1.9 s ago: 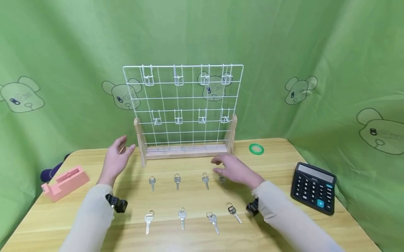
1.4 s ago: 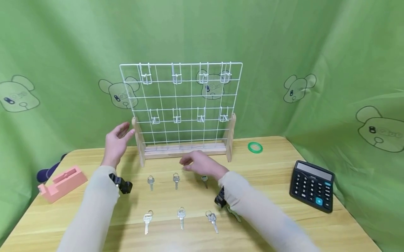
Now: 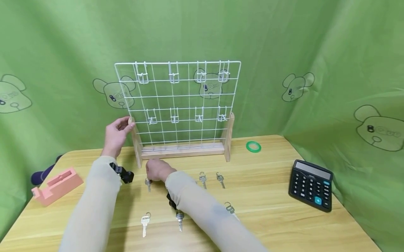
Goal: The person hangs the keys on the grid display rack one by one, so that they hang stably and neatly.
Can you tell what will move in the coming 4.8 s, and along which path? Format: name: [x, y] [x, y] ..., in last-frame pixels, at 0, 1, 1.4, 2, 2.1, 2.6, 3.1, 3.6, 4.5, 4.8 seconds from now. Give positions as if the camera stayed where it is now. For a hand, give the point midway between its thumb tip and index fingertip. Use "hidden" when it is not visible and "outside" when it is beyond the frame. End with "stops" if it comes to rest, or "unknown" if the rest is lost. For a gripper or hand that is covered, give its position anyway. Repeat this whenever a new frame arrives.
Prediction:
silver key with ring: [148, 183] [148, 178] [149, 170] [150, 164] [150, 161] [152, 149] [150, 138] [151, 122] [142, 94] [141, 93]
right hand: [162, 175] [159, 170] [159, 165] [159, 156] [159, 154] [160, 141] [161, 128] [162, 113] [154, 83] [153, 78]

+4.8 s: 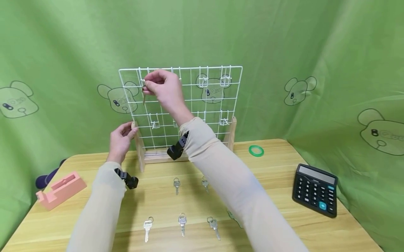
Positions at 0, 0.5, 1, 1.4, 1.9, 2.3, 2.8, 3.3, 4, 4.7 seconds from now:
silver key with ring: [144, 97] [145, 96] [145, 86] stops
right hand: [156, 83] [157, 85] [163, 110] [174, 136] [184, 156] [187, 164] [189, 173] [187, 176] stops

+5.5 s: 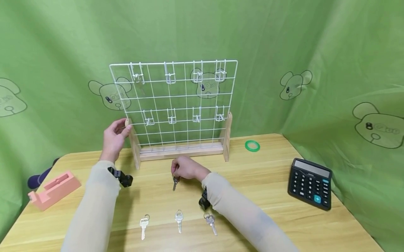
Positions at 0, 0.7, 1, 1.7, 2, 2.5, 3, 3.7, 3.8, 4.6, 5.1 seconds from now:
silver key with ring: [175, 182] [176, 179] [177, 175] [178, 171] [177, 165] [177, 156] [176, 144] [174, 127] [175, 126] [176, 112] [174, 100]
right hand: [184, 173] [185, 170] [186, 168] [186, 161] [186, 157] [186, 147] [185, 134] [185, 119] [185, 117] [185, 101] [183, 90]

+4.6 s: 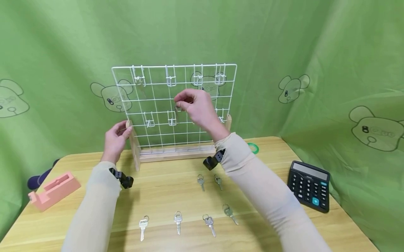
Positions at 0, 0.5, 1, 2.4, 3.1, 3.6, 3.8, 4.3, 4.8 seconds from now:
silver key with ring: [176, 114] [174, 102] [174, 89] stops
right hand: [185, 103] [184, 92] [184, 77] [189, 96] [202, 129] [210, 143] [211, 149] [211, 161] [211, 169]

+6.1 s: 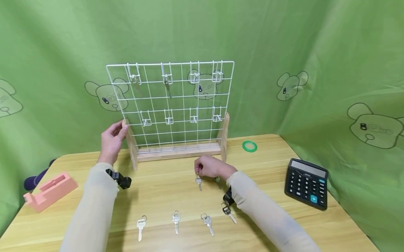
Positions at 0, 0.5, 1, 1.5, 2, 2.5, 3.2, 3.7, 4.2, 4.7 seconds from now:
silver key with ring: [199, 181] [200, 184] [195, 177] [194, 171] [196, 171] [197, 165] [197, 154] [199, 149] [198, 138] [198, 124]
right hand: [209, 172] [209, 172] [204, 169] [204, 163] [205, 162] [207, 156] [208, 145] [209, 138] [208, 129] [208, 113]

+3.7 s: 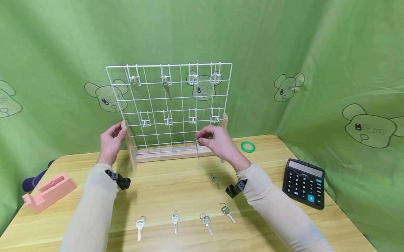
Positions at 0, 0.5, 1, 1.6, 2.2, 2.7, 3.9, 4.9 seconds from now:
silver key with ring: [198, 149] [197, 139] [197, 124] [198, 111] [198, 99] [197, 92] [194, 87] [194, 87]
right hand: [208, 139] [206, 129] [207, 114] [209, 101] [209, 89] [209, 82] [212, 88] [219, 132]

